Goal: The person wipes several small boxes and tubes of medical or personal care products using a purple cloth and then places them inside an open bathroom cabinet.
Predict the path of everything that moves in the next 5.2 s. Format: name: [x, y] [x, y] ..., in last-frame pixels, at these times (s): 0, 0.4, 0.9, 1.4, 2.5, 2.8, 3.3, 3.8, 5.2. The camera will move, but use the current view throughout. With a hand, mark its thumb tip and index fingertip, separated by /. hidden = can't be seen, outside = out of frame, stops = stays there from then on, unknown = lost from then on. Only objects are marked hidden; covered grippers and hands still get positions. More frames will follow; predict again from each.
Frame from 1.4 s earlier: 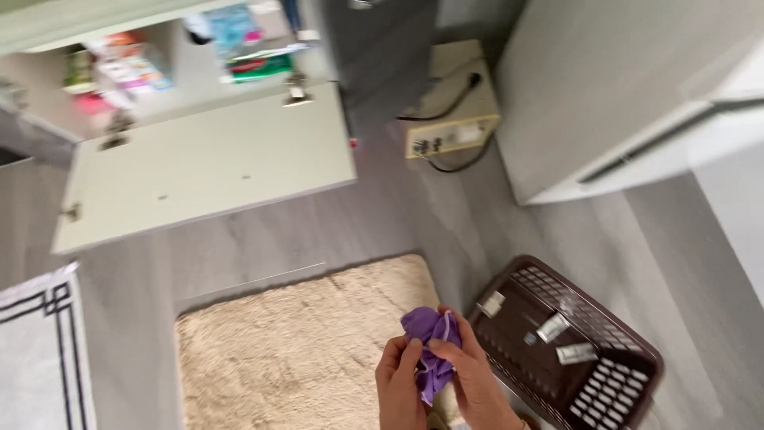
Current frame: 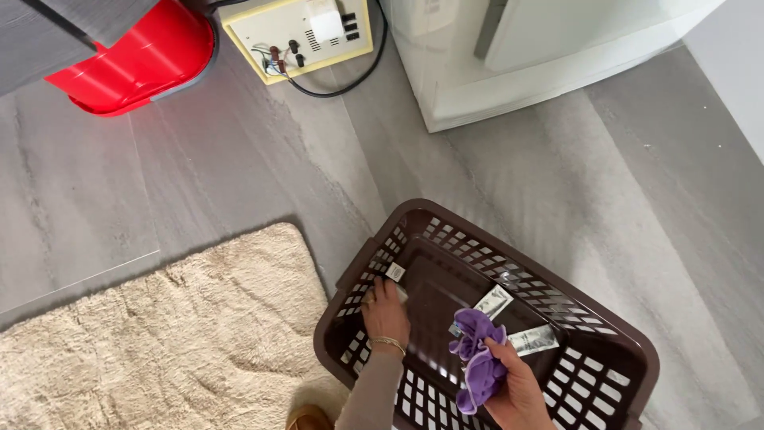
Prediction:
purple cloth: [477, 356] [496, 371] outside hidden hidden hidden hidden hidden hidden
small white and yellow box with floral print: [396, 291] [405, 336] hidden hidden hidden hidden hidden hidden hidden
left hand: [403, 308]/[390, 285] [405, 334]/[393, 311] outside unknown
right hand: [487, 342]/[491, 334] [510, 349]/[502, 337] outside unknown

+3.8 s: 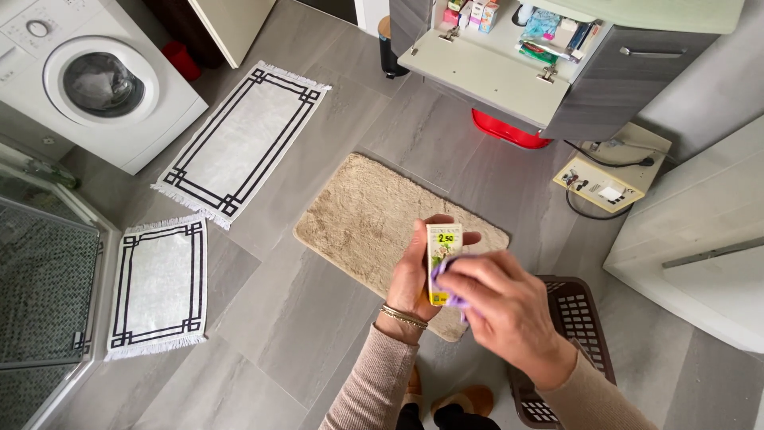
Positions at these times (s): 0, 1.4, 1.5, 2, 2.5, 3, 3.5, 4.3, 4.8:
purple cloth: [449, 281] [437, 271] [437, 291] [476, 238] [443, 291] [436, 280] [444, 257] [439, 306] [430, 305]
small white and yellow box with floral print: [444, 263] [443, 257] [440, 256] [435, 272] [421, 264] [424, 269] [431, 272] [424, 260] [417, 254]
left hand: [419, 221]/[450, 218] [420, 218]/[450, 221] [414, 216]/[441, 219] [430, 254]/[447, 223] [390, 228]/[420, 197] [399, 230]/[436, 217] [416, 227]/[442, 215] [402, 220]/[433, 215] [391, 216]/[421, 210]
right hand: [457, 292]/[436, 281] [443, 296]/[426, 268] [449, 301]/[422, 287] [473, 224]/[462, 206] [443, 294]/[430, 280] [438, 268]/[427, 259] [445, 247]/[428, 239] [435, 296]/[420, 286] [424, 298]/[415, 289]

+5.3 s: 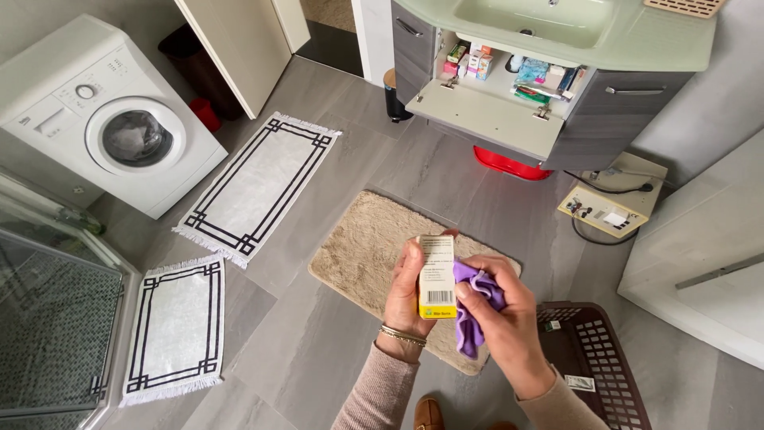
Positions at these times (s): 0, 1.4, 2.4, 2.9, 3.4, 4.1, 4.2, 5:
purple cloth: [474, 305] [440, 307] [471, 306] [457, 316] [443, 314] [448, 299] [465, 275] [515, 282]
small white and yellow box with floral print: [437, 277] [438, 271] [438, 267] [443, 277] [443, 271] [447, 280] [449, 289] [454, 273]
left hand: [416, 247]/[436, 245] [416, 240]/[463, 255] [429, 248]/[448, 223] [427, 248]/[458, 247] [421, 244]/[473, 248] [430, 250]/[470, 248] [433, 255]/[463, 258] [457, 293]/[454, 251]
right hand: [461, 290]/[463, 267] [435, 299]/[432, 293] [459, 292]/[459, 269] [459, 318]/[444, 299] [445, 319]/[430, 301] [450, 307]/[442, 283] [469, 270]/[458, 254] [519, 270]/[494, 251]

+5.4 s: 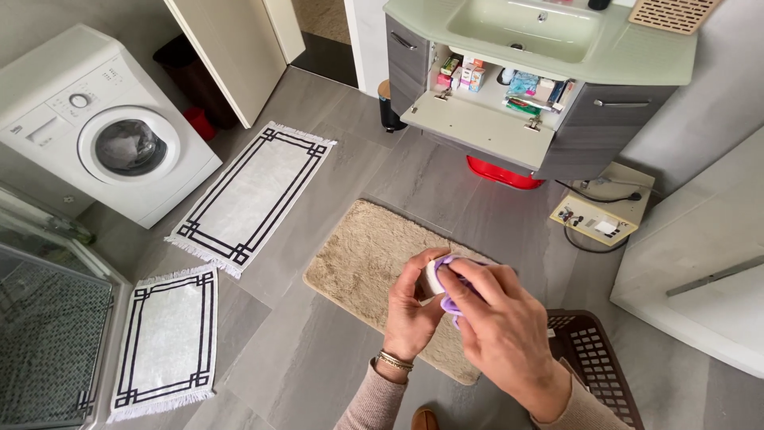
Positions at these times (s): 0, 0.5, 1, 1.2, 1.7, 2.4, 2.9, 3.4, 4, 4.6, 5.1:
purple cloth: [451, 287] [473, 273] [476, 265] [473, 278] [480, 273] [476, 306] [460, 293] [457, 292] [462, 287] [466, 296] [461, 287]
small white and yellow box with floral print: [434, 277] [436, 278] [439, 278] [434, 274] [439, 271] [423, 261] [438, 263] [437, 265] [435, 265] [434, 269] [440, 265]
left hand: [458, 289]/[446, 255] [462, 293]/[444, 256] [464, 291]/[446, 256] [458, 286]/[438, 252] [461, 286]/[442, 252] [404, 243]/[422, 241] [415, 239]/[433, 249] [418, 239]/[427, 251] [423, 241]/[420, 260] [414, 241]/[425, 250] [424, 240]/[435, 255]
right hand: [463, 302]/[441, 267] [476, 299]/[455, 257] [478, 295]/[452, 251] [486, 305]/[449, 266] [483, 296]/[457, 261] [478, 296]/[477, 273] [454, 312]/[445, 284] [453, 302]/[437, 290] [458, 295]/[439, 275] [465, 300]/[445, 290] [465, 295]/[441, 280]

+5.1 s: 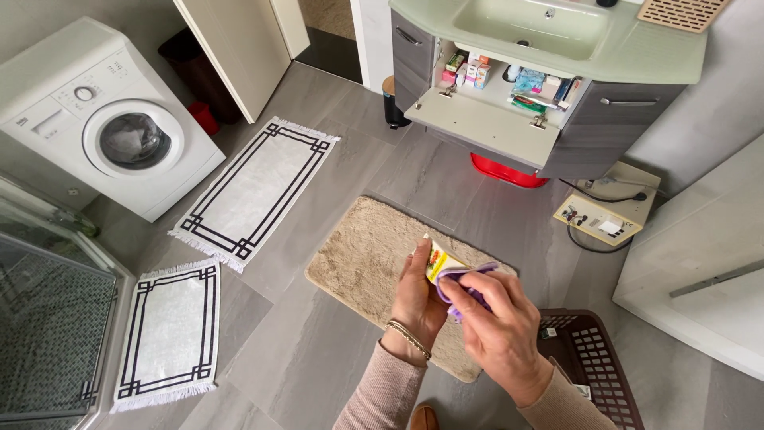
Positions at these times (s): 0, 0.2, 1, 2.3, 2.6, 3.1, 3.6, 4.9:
purple cloth: [464, 287] [469, 292] [473, 281] [463, 270] [462, 274] [449, 277] [469, 276] [489, 205]
small white and yellow box with floral print: [443, 264] [438, 266] [438, 268] [429, 260] [430, 260] [431, 258] [435, 259] [495, 182]
left hand: [428, 239]/[438, 254] [419, 238]/[430, 248] [422, 243]/[432, 251] [415, 234]/[423, 248] [413, 237]/[419, 248] [418, 236]/[424, 245] [416, 234]/[427, 244] [464, 189]/[475, 187]
right hand: [468, 294]/[444, 279] [470, 300]/[449, 285] [473, 288]/[452, 275] [461, 276]/[445, 264] [463, 279]/[441, 273] [447, 285]/[430, 277] [467, 277]/[451, 276] [487, 191]/[476, 188]

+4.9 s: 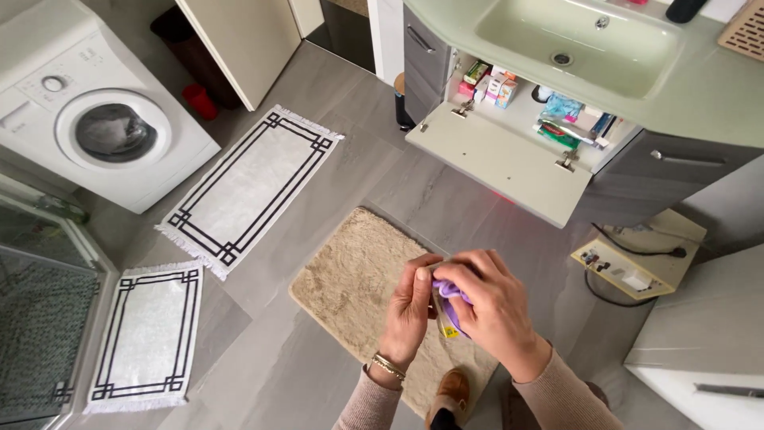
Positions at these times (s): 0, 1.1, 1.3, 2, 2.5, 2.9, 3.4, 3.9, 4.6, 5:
purple cloth: [451, 301] [526, 154] [528, 141] [524, 130] [522, 134] [521, 134] [518, 135] [520, 158] [501, 281] [511, 407]
small white and yellow box with floral print: [443, 308] [512, 125] [524, 110] [523, 101] [521, 103] [524, 102] [514, 102] stops
left hand: [425, 271]/[444, 264] [487, 143]/[480, 134] [478, 149]/[477, 144] [481, 143]/[481, 139] [485, 142]/[486, 139] [485, 143]/[485, 139] [487, 145]/[486, 142] [504, 161]/[500, 159] [502, 280]/[497, 280] [517, 387]/[506, 399]
right hand: [452, 280]/[439, 276] [508, 132]/[513, 131] [515, 118]/[527, 123] [516, 109]/[525, 99] [515, 112]/[523, 103] [517, 113]/[524, 104] [517, 116]/[535, 108] [521, 140]/[518, 141] [502, 289]/[513, 273] [517, 405]/[519, 398]

